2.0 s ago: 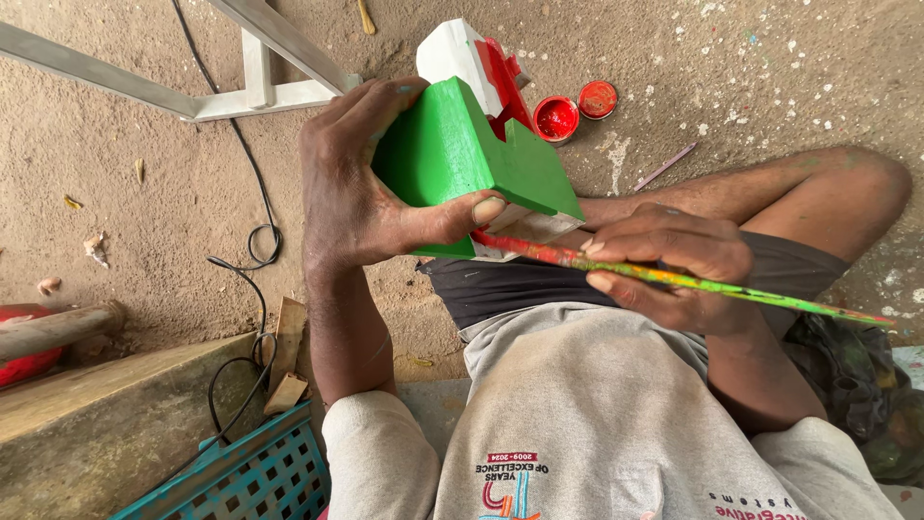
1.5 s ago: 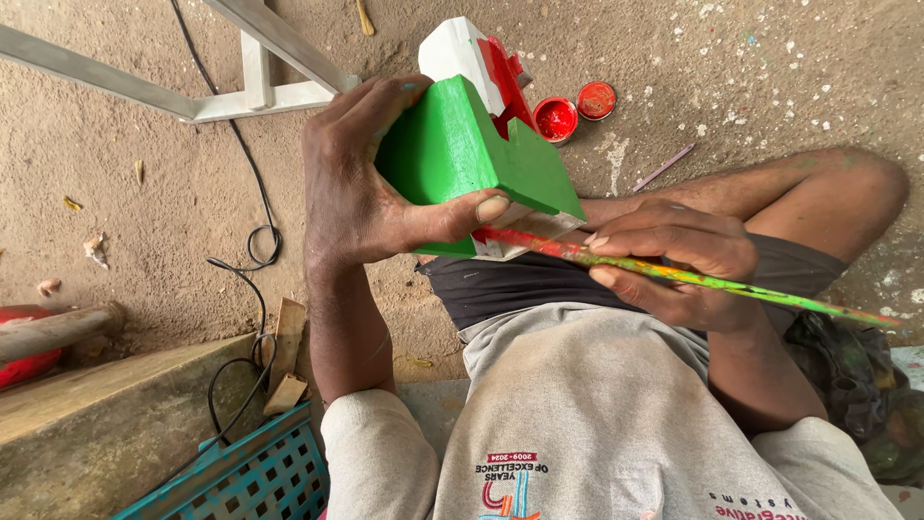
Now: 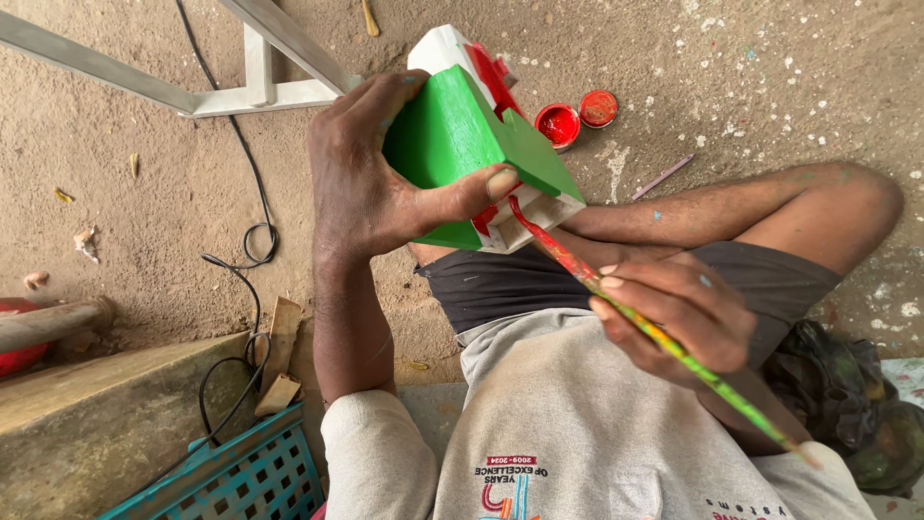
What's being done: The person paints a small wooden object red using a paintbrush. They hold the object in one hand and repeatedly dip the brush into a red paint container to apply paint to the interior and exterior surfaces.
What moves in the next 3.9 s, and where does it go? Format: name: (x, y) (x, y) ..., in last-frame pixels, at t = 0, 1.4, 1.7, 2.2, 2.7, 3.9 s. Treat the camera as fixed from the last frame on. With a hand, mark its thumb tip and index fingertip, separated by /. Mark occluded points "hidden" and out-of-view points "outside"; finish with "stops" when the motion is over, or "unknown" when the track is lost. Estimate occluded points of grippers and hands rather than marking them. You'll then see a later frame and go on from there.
green, red and white wooden toy truck: (476, 144) (465, 120) (451, 120) (447, 122) (441, 121) (457, 126)
long green paintbrush with red tip: (657, 334) (721, 275) (668, 167) (622, 147) (628, 152) (641, 280)
left hand: (502, 180)/(432, 93) (479, 118)/(409, 71) (467, 129)/(396, 86) (467, 139)/(392, 93) (456, 142)/(387, 96) (463, 117)/(404, 85)
right hand: (597, 296)/(614, 279) (669, 247)/(681, 227) (618, 146)/(621, 136) (578, 130)/(584, 130) (591, 132)/(597, 131) (597, 258)/(610, 243)

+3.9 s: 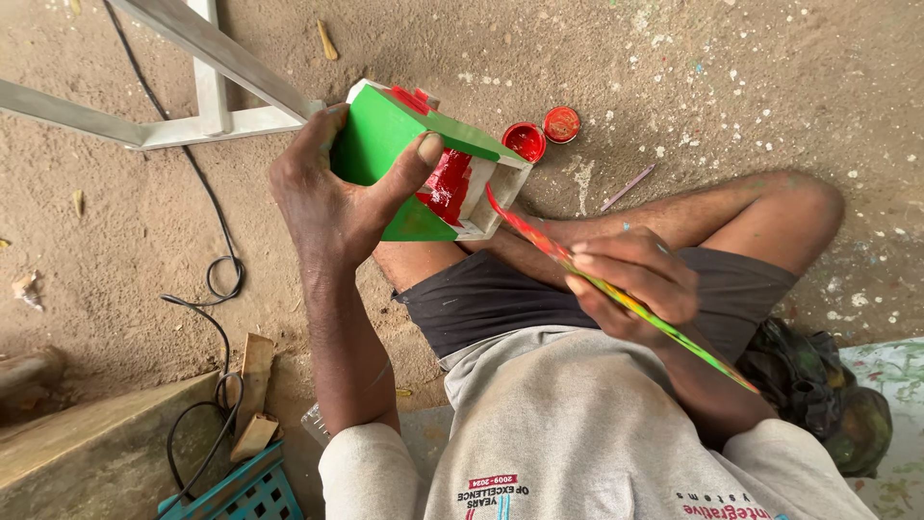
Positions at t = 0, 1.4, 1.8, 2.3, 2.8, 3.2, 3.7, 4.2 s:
green, red and white wooden toy truck: (426, 156) (431, 160) (433, 159) (435, 161) (440, 158) stops
long green paintbrush with red tip: (618, 296) (600, 293) (607, 303) (619, 292) (620, 302) (603, 299) (597, 312) (591, 308)
left hand: (433, 149)/(369, 116) (443, 144)/(374, 119) (445, 146)/(376, 118) (451, 147)/(374, 121) (455, 143)/(377, 118) (463, 147)/(378, 121) (472, 153)/(384, 123) (471, 150)/(384, 124)
right hand: (573, 276)/(585, 262) (543, 273)/(548, 256) (543, 277)/(548, 260) (565, 252)/(573, 238) (557, 262)/(569, 242) (552, 249)/(566, 234) (549, 251)/(559, 236) (546, 252)/(556, 237)

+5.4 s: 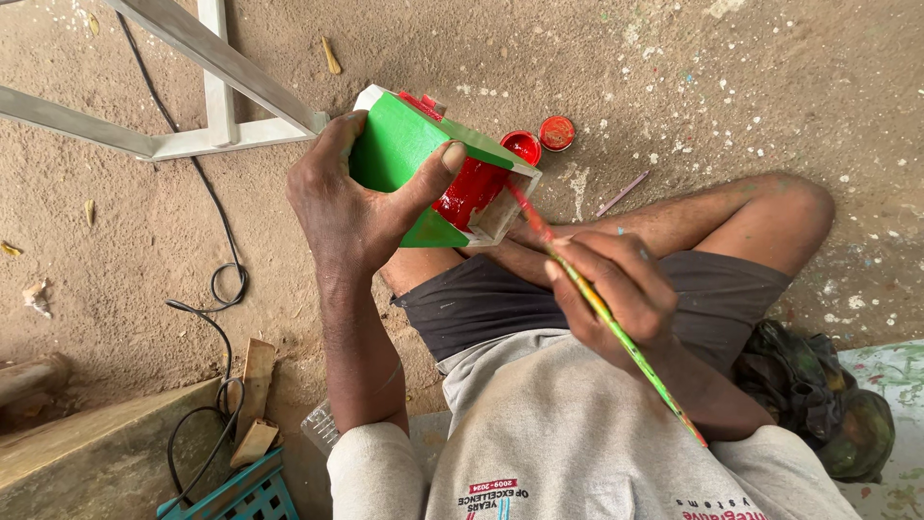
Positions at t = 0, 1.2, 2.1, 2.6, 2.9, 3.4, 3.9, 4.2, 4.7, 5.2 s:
green, red and white wooden toy truck: (437, 163) (432, 166) (400, 177) (399, 176) (401, 175) (406, 174) (428, 184) (436, 189) (444, 185) (445, 187)
long green paintbrush with red tip: (605, 313) (653, 309) (587, 167) (591, 172) (605, 177) (651, 182) (651, 246) (639, 246) (652, 255) (666, 267)
left hand: (453, 156)/(379, 128) (447, 158)/(374, 124) (409, 176)/(350, 156) (407, 175)/(348, 155) (408, 177)/(350, 152) (411, 170)/(353, 141) (449, 189)/(382, 147) (468, 203)/(394, 155) (478, 204)/(404, 154) (483, 208)/(403, 155)
right hand: (552, 260)/(559, 239) (585, 280)/(590, 261) (548, 154)/(553, 151) (553, 158)/(557, 156) (568, 160)/(574, 158) (611, 166)/(613, 161) (611, 257)/(605, 237) (589, 263)/(585, 243) (589, 264)/(585, 243) (584, 275)/(579, 252)

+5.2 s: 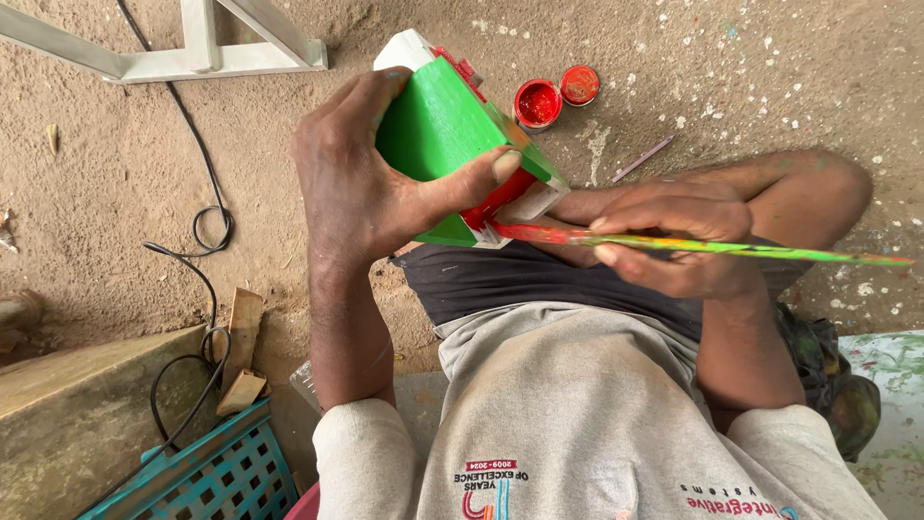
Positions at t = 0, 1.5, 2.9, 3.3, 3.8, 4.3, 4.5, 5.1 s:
long green paintbrush with red tip: (696, 246) (659, 293) (667, 314) (661, 294) (650, 311) (640, 327) (638, 333) (634, 338)
left hand: (505, 166)/(416, 96) (507, 156)/(417, 85) (476, 212)/(401, 105) (474, 211)/(398, 108) (462, 222)/(387, 111) (455, 226)/(382, 112) (455, 226)/(379, 115) (449, 230)/(368, 118)
right hand: (604, 248)/(602, 222) (571, 270)/(575, 250) (591, 276)/(597, 259) (609, 269)/(607, 250) (592, 283)/(592, 263) (586, 294)/(592, 275) (580, 299)/(587, 280) (583, 302)/(591, 283)

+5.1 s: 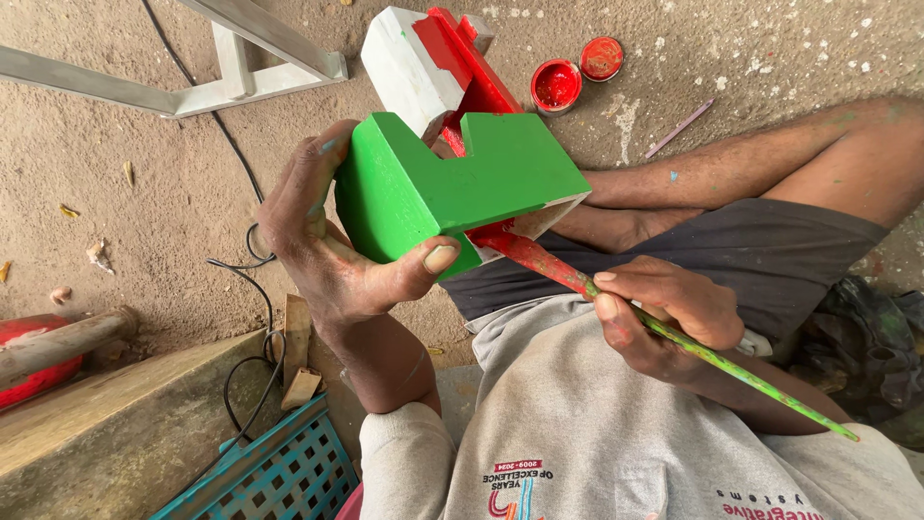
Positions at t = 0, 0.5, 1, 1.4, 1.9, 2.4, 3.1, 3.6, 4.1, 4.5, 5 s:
green, red and white wooden toy truck: (455, 153) (453, 154) (456, 155) (456, 154) (452, 159) (457, 157) (464, 151) (477, 132) (481, 108) (484, 95) (491, 90)
long green paintbrush with red tip: (661, 329) (663, 333) (672, 354) (682, 372) (707, 373) (695, 357) (723, 356) (775, 362) (762, 347) (769, 331) (780, 312)
left hand: (447, 235)/(363, 132) (447, 237)/(363, 139) (453, 243)/(348, 131) (449, 242)/(359, 131) (443, 250)/(362, 140) (480, 269)/(323, 159) (527, 260)/(409, 147) (557, 238)/(427, 114) (564, 213)/(434, 91) (564, 194)/(438, 75) (573, 189)/(449, 64)
right hand: (605, 293)/(611, 273) (600, 297)/(604, 280) (600, 317)/(602, 294) (612, 349)/(618, 313) (624, 329)/(628, 305) (611, 313)/(615, 285) (611, 301)/(610, 281) (623, 287)/(622, 276) (627, 276)/(619, 260) (625, 268)/(620, 245) (634, 256)/(634, 231)

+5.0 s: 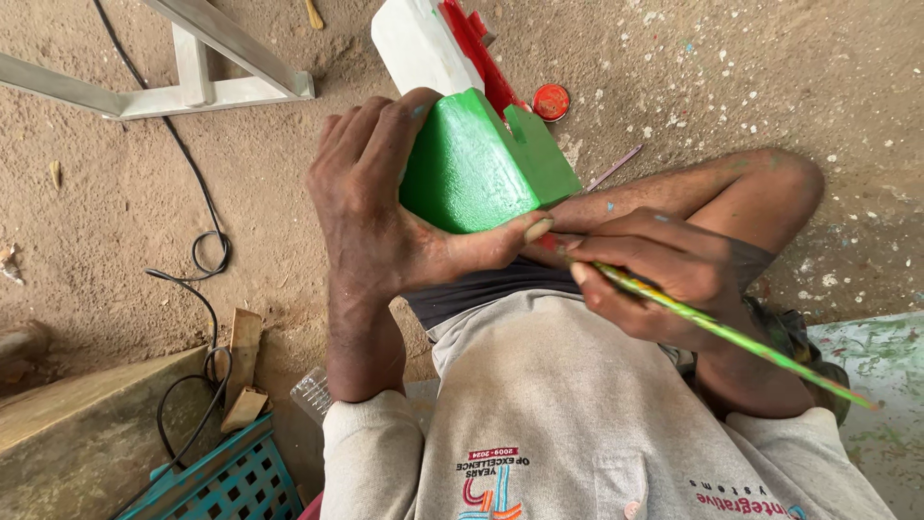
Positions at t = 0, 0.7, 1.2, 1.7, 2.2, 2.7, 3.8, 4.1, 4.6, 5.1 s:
long green paintbrush with red tip: (696, 318) (703, 319) (699, 311) (680, 321) (667, 304) (646, 304) (650, 303) (659, 310) (654, 325) (672, 336)
left hand: (536, 211)/(436, 98) (520, 216)/(423, 105) (509, 215)/(415, 103) (500, 211)/(410, 110) (498, 211)/(408, 105) (492, 214)/(408, 109) (501, 197)/(407, 101) (496, 184)/(398, 93) (534, 179)/(427, 92) (528, 171)/(433, 88)
right hand: (582, 271)/(583, 250) (603, 282)/(600, 263) (610, 276)/(610, 258) (606, 288)/(604, 269) (612, 275)/(612, 257) (590, 276)/(587, 257) (602, 273)/(597, 251) (618, 275)/(627, 253) (591, 275)/(597, 259) (599, 278)/(604, 263)

